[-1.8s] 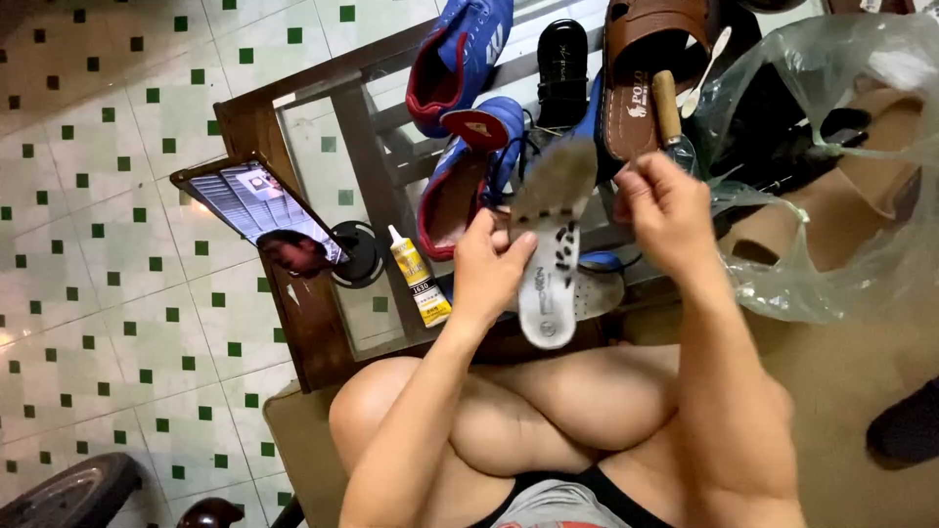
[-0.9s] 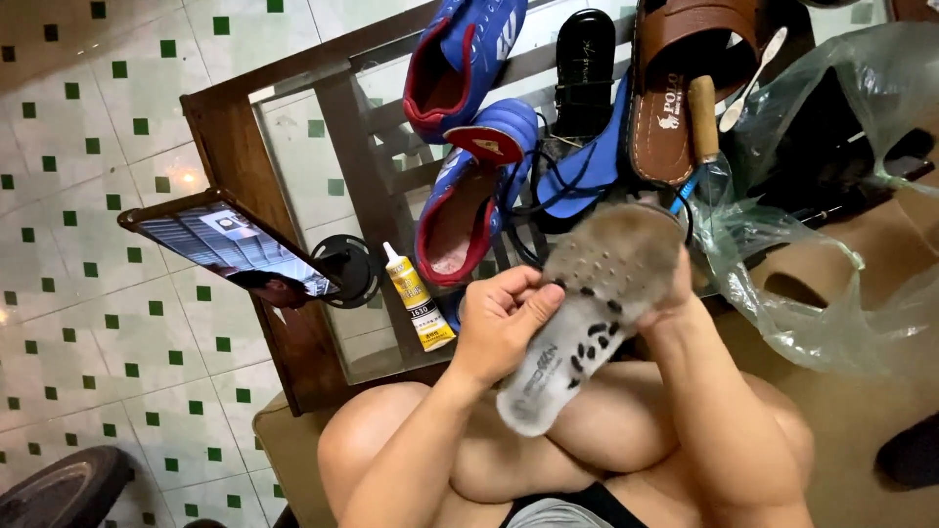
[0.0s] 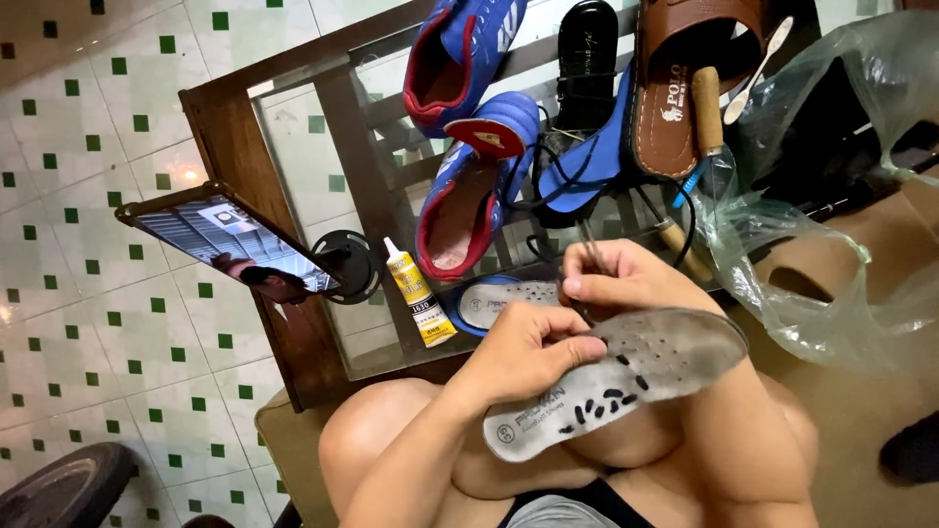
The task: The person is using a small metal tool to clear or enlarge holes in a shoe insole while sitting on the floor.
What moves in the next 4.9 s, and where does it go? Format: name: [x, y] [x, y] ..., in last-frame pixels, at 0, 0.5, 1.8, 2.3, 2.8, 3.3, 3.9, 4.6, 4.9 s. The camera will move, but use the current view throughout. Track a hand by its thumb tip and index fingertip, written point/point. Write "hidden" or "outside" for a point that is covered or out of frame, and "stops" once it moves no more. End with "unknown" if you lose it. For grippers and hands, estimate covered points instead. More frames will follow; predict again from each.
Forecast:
gray insole with black stitching: [616, 378] [623, 385] hidden [556, 307] [560, 317] [560, 319] [562, 320] [566, 314] [573, 310]
small metal tweezers: [591, 249] [606, 260] hidden hidden [782, 300] [771, 269] [700, 264] [679, 253] [658, 257]
black shoelace: [565, 183] [563, 195] outside [668, 389] [657, 309] [650, 309] [641, 340] [637, 345] [629, 366]
right hand: [570, 292]/[573, 294] [581, 300]/[570, 298] [605, 517]/outside [725, 316]/[753, 240] [718, 271]/[702, 264] [709, 261]/[691, 259] [649, 252]/[632, 258] [628, 247]/[610, 242] [598, 255]/[594, 263]

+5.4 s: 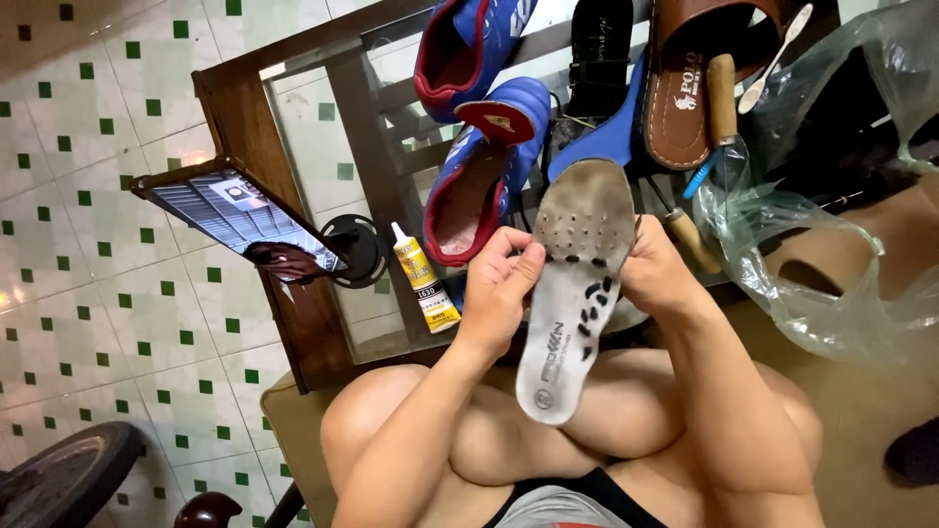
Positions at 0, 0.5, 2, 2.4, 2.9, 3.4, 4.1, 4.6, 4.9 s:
gray insole with black stitching: [575, 286] [580, 294] [583, 291] [577, 283] [578, 267] [573, 263] [565, 263] stops
small metal tweezers: hidden hidden hidden hidden [620, 252] [558, 247] stops
black shoelace: [590, 264] [599, 270] [590, 276] [582, 268] [582, 245] hidden hidden hidden [555, 233]
left hand: [531, 248]/[533, 250] [542, 253]/[536, 254] [558, 254]/[554, 246] [546, 256]/[542, 247] [544, 262]/[534, 230] [542, 263]/[536, 235] stops
right hand: [580, 236]/[579, 244] [571, 251]/[570, 252] [573, 257]/[573, 227] [616, 243]/[619, 201] [651, 274]/[635, 229] [602, 265]/[572, 225] [579, 257]/[562, 238] stops

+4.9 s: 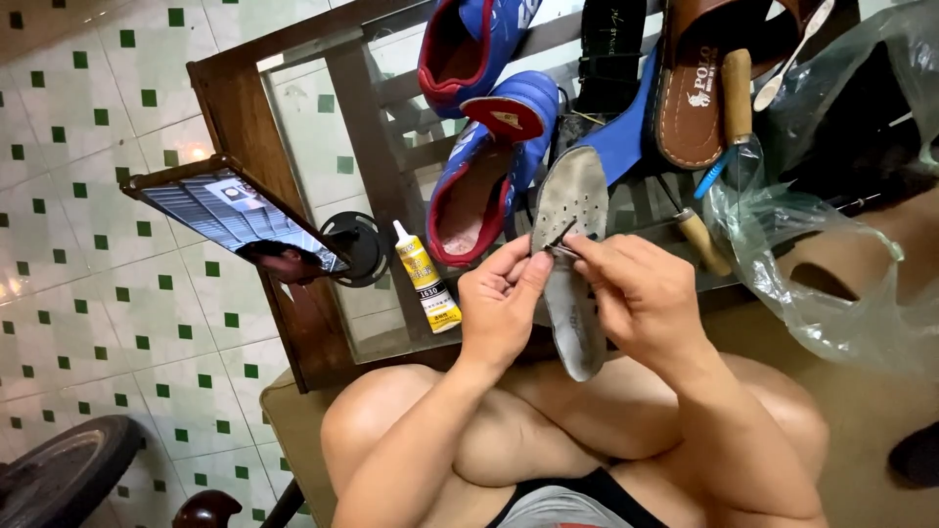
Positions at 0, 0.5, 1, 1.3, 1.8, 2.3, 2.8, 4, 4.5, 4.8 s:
black shoelace: [563, 233] [572, 229] [564, 238] [565, 239] [579, 227] [575, 220] [593, 205] [594, 231] [597, 205] [595, 210]
right hand: [583, 258]/[568, 241] [588, 259]/[563, 240] [600, 255]/[576, 236] [604, 255]/[585, 247] [581, 251]/[580, 242] [584, 252]/[585, 248] stops

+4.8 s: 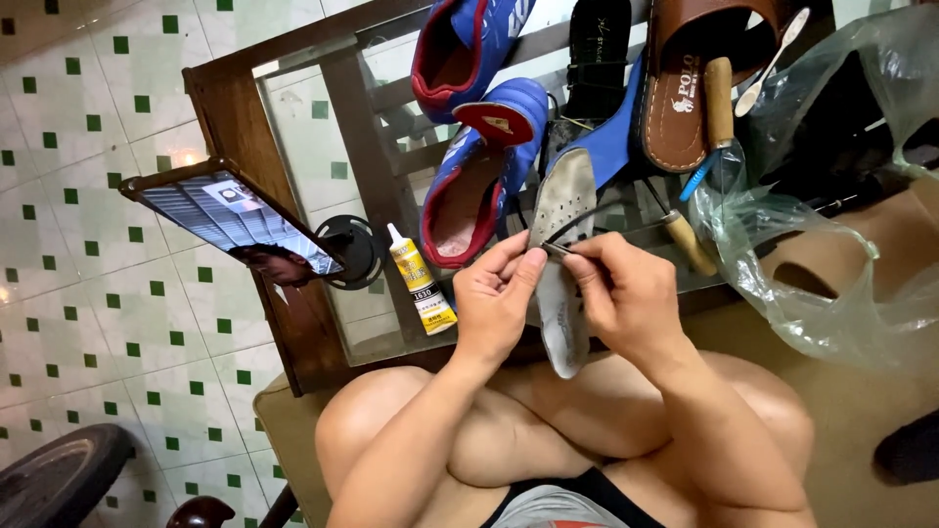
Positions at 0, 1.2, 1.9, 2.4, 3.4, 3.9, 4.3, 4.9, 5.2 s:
black shoelace: [584, 216] [580, 217] [566, 224] [557, 233] stops

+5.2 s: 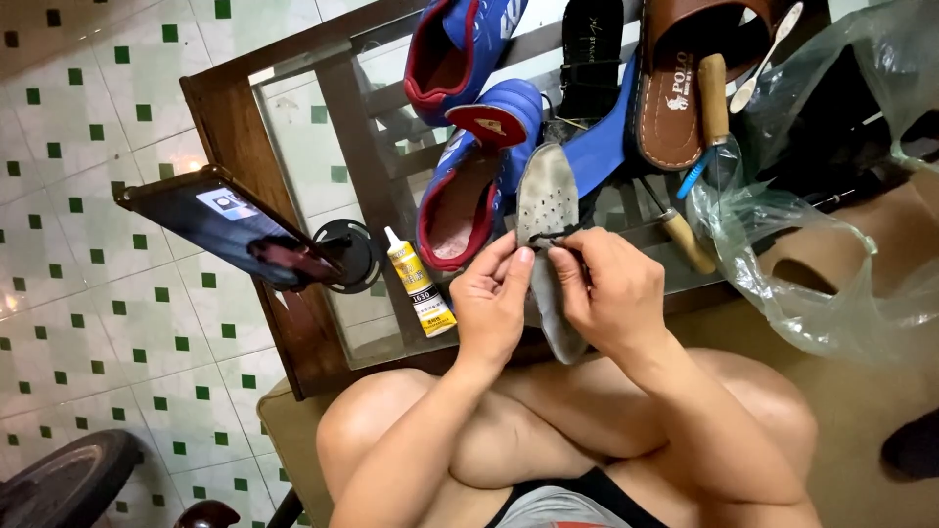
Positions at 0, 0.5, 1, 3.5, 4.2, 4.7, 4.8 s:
gray insole with black stitching: [549, 254] [553, 260] [503, 282] [701, 277] [615, 319] [564, 239] [549, 227]
small metal tweezers: [547, 245] [569, 240] [661, 230] hidden [639, 273] [684, 238] [669, 241]
black shoelace: [555, 235] [557, 227] [556, 267] [618, 255] [601, 332] [558, 240] [539, 230]
left hand: [523, 257]/[521, 231] [516, 250]/[519, 235] [497, 260]/[536, 252] [500, 310]/[465, 243] [586, 319]/[561, 318] [529, 265]/[536, 256] [520, 257]/[527, 245]
right hand: [552, 248]/[561, 250] [588, 248]/[577, 235] [625, 238]/[604, 213] [741, 242]/[719, 227] [601, 279]/[610, 297] [664, 249]/[689, 202] [665, 258]/[674, 225]

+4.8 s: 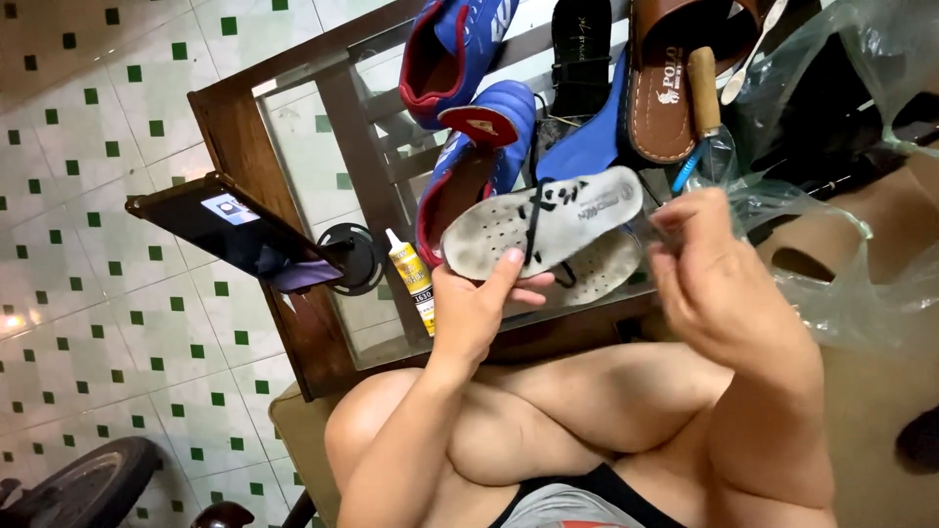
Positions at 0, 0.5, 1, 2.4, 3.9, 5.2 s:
small metal tweezers: [660, 235] [588, 254] [547, 262] stops
black shoelace: [533, 227] [527, 220] [528, 219] [541, 218] [556, 204] [589, 175]
right hand: [657, 252]/[665, 219] [608, 271]/[592, 236] [571, 275]/[562, 253] [557, 263]/[550, 261] [555, 258]/[552, 260] [545, 265]/[552, 264]

